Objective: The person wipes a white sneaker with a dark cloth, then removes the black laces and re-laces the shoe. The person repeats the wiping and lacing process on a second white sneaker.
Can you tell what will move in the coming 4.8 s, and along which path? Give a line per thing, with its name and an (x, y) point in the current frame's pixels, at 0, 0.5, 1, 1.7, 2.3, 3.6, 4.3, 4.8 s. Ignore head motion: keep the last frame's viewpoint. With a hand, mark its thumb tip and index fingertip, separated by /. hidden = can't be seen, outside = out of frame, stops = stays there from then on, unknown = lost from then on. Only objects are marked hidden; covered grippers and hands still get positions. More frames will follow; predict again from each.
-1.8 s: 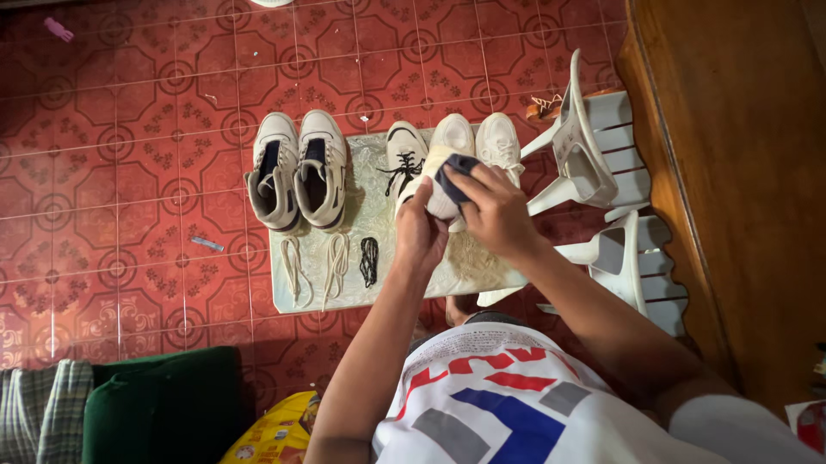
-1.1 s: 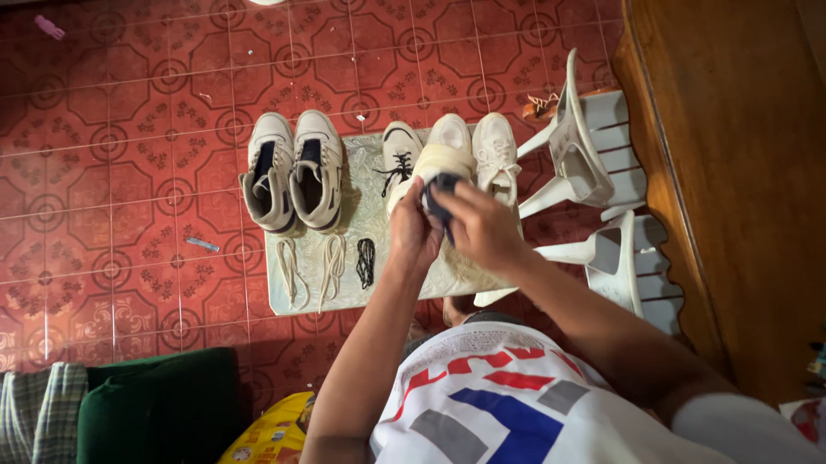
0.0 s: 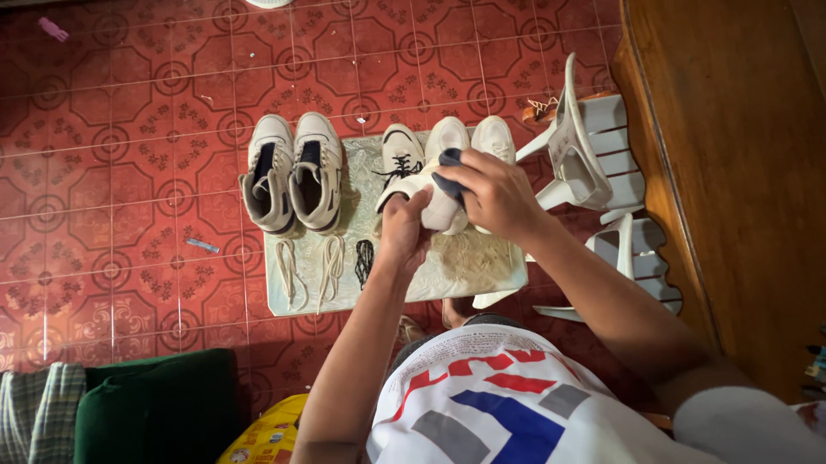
white Fila sneaker without laces: (427, 193) (421, 191) (401, 180) (392, 163) (405, 165) (436, 192) (447, 180) (449, 200)
dark cloth: (449, 174) (464, 186) (461, 179) (467, 188) (437, 165) (452, 156) (492, 128) (508, 166)
left hand: (427, 188)/(437, 188) (425, 187)/(421, 194) (441, 190)/(424, 183) (438, 207)/(419, 173) (446, 236)/(436, 202) (465, 265)/(457, 242) (428, 267)/(434, 245) (372, 226)/(417, 208)
right hand: (466, 185)/(442, 171) (486, 201)/(461, 186) (473, 194)/(454, 170) (484, 201)/(467, 183) (442, 165)/(433, 155) (452, 161)/(447, 143) (467, 136)/(468, 136) (495, 166)/(484, 154)

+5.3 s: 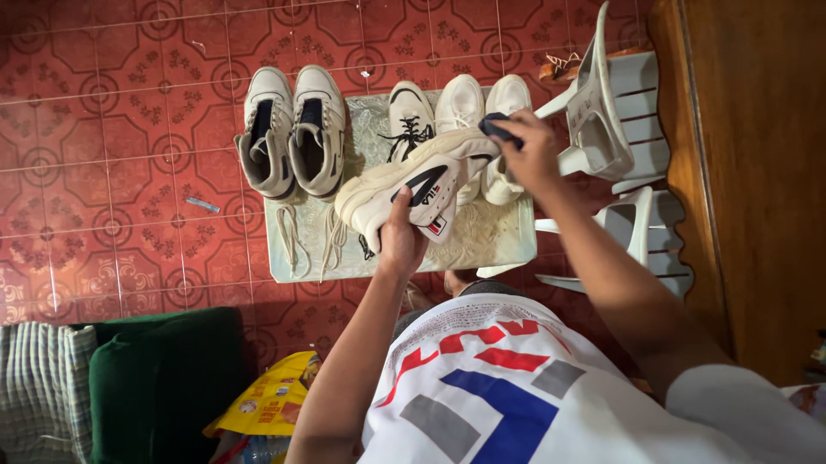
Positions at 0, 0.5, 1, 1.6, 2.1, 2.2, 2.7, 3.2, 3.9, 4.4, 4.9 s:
white Fila sneaker without laces: (416, 184) (395, 214) (392, 219) (399, 225) (405, 228) (404, 231) (413, 231) stops
dark cloth: (498, 128) (428, 175) (417, 197) (429, 198) (426, 207) (417, 212) (426, 208) (435, 206) (441, 204) (445, 209) (450, 198)
left hand: (404, 190)/(425, 178) (419, 207)/(436, 216) (426, 216)/(437, 215) (439, 228)/(440, 233) (443, 230)/(442, 214) (449, 232)/(447, 215) (451, 239)/(458, 224) (453, 238)/(455, 238) (452, 236)/(454, 239) (452, 234)/(453, 235) (452, 235)/(451, 231)
right hand: (496, 137)/(496, 120) (444, 179)/(422, 173) (428, 201)/(409, 195) (442, 205)/(425, 193) (439, 218)/(422, 206) (435, 223)/(418, 212) (439, 216)/(425, 207) (445, 210)/(433, 203) (457, 209)/(440, 198) (463, 211)/(442, 203) (466, 206)/(448, 196)

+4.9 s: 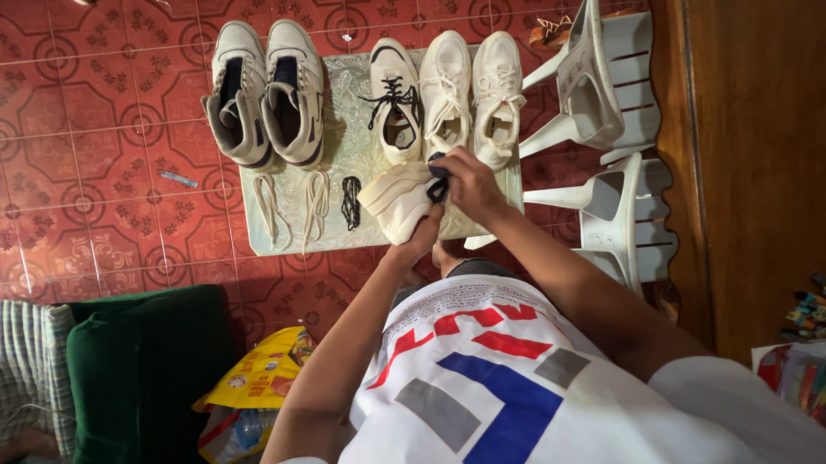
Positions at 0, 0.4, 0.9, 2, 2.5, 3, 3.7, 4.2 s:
white Fila sneaker without laces: (403, 198) (402, 199) (399, 193) (396, 183) (396, 179) (392, 183) (396, 161) (399, 161)
dark cloth: (439, 166) (434, 168) (433, 157) (438, 135) (466, 141) (445, 128) (472, 133) (456, 164)
left hand: (441, 205)/(440, 201) (439, 202)/(439, 198) (434, 196)/(441, 203) (425, 187)/(437, 192) (418, 191)/(429, 197) (411, 190)/(420, 201) (393, 173)/(400, 150) (379, 175)/(391, 156)
right hand: (455, 175)/(437, 164) (453, 176)/(433, 166) (455, 167)/(436, 161) (455, 143)/(435, 135) (482, 139)/(463, 124) (453, 131)/(440, 123) (479, 121)/(468, 98) (464, 144)/(457, 140)

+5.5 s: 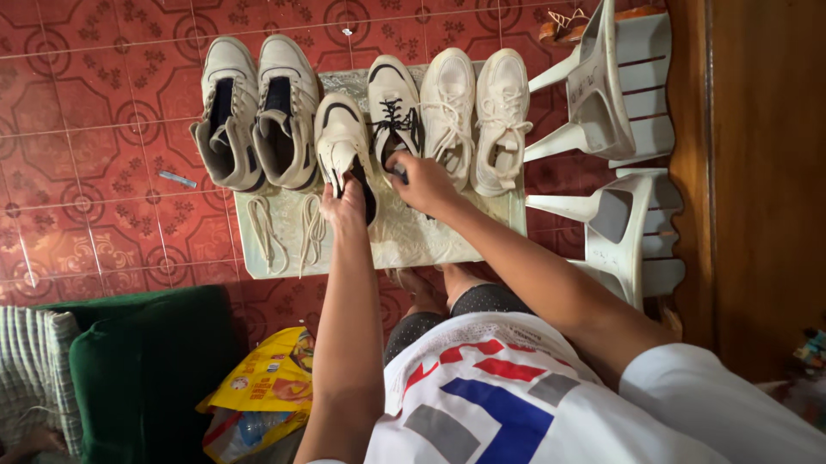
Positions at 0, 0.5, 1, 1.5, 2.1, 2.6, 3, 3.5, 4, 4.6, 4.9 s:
white Fila sneaker without laces: (343, 148) (341, 123) (337, 118) (355, 122) stops
dark cloth: (401, 175) (441, 165) (442, 159) (462, 171) (492, 261) (532, 222) (488, 214) (481, 223) (474, 234) stops
white Fila sneaker with black laces: (395, 116) (390, 115) (387, 112) (416, 114) (419, 209) (450, 263) (422, 257) (417, 222) (422, 222) stops
black shoelace: (394, 122) (394, 122) (394, 122) (394, 122) (419, 210) (444, 270) (412, 272) (418, 226) (422, 224) (424, 218) (427, 218)
left hand: (327, 178)/(329, 167) (323, 151)/(321, 138) (315, 141)/(318, 129) (359, 217)/(364, 209) (368, 226)/(362, 212) (429, 288)/(418, 227) (427, 280)/(392, 237) (437, 237)/(388, 221) (423, 249)/(386, 220) (421, 220)/(423, 198) (419, 218)/(418, 200)
right hand: (390, 180)/(394, 169) (403, 192)/(408, 194) (390, 179)/(406, 203) (414, 178)/(422, 177) (443, 266)/(445, 256) (493, 222)/(486, 227) (444, 213)/(432, 218) (460, 215)/(461, 207) (462, 223)/(463, 211) (436, 219)/(439, 215) (461, 214)/(463, 215)

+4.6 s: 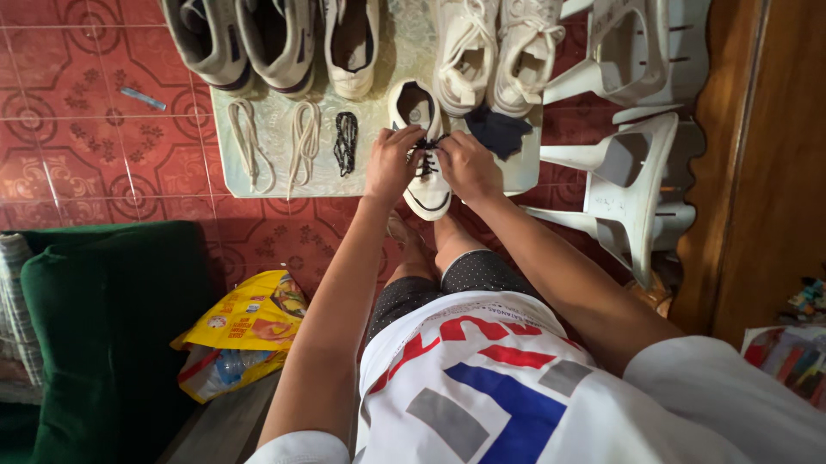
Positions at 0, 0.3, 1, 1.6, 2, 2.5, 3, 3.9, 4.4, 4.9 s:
left hand: (422, 154)/(426, 128) (418, 153)/(419, 131) (419, 153)/(418, 146) (414, 155)/(418, 147) (415, 154)/(417, 147) (362, 165)/(359, 162) (371, 192)/(365, 189) (423, 160)/(422, 154) stops
right hand: (439, 151)/(443, 148) (466, 150)/(467, 151) (439, 161)/(445, 156) (451, 159)/(457, 154) (499, 138)/(506, 139) (447, 150)/(428, 137) (445, 157)/(448, 146) (458, 117)/(455, 118) (436, 158)/(432, 149) (437, 158)/(431, 146)

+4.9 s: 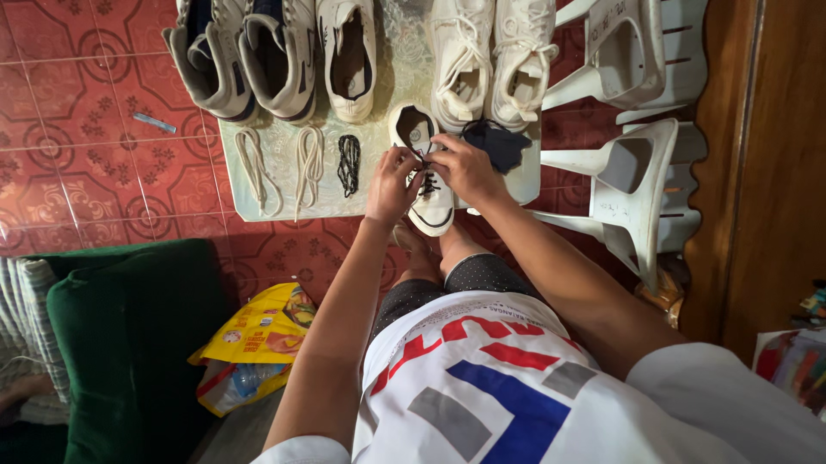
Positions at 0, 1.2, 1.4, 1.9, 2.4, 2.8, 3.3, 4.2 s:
left hand: (420, 175)/(417, 164) (353, 134)/(355, 130) (391, 154)/(369, 136) (413, 175)/(406, 162) (426, 170)/(420, 164) (425, 172)/(421, 164) (430, 164)/(427, 157) (405, 181)/(400, 182)
right hand: (434, 166)/(428, 156) (499, 132)/(491, 124) (469, 169)/(470, 169) (463, 159)/(450, 151) (481, 158)/(478, 155) (438, 162)/(425, 147) (450, 157)/(433, 147) (442, 150)/(435, 148)

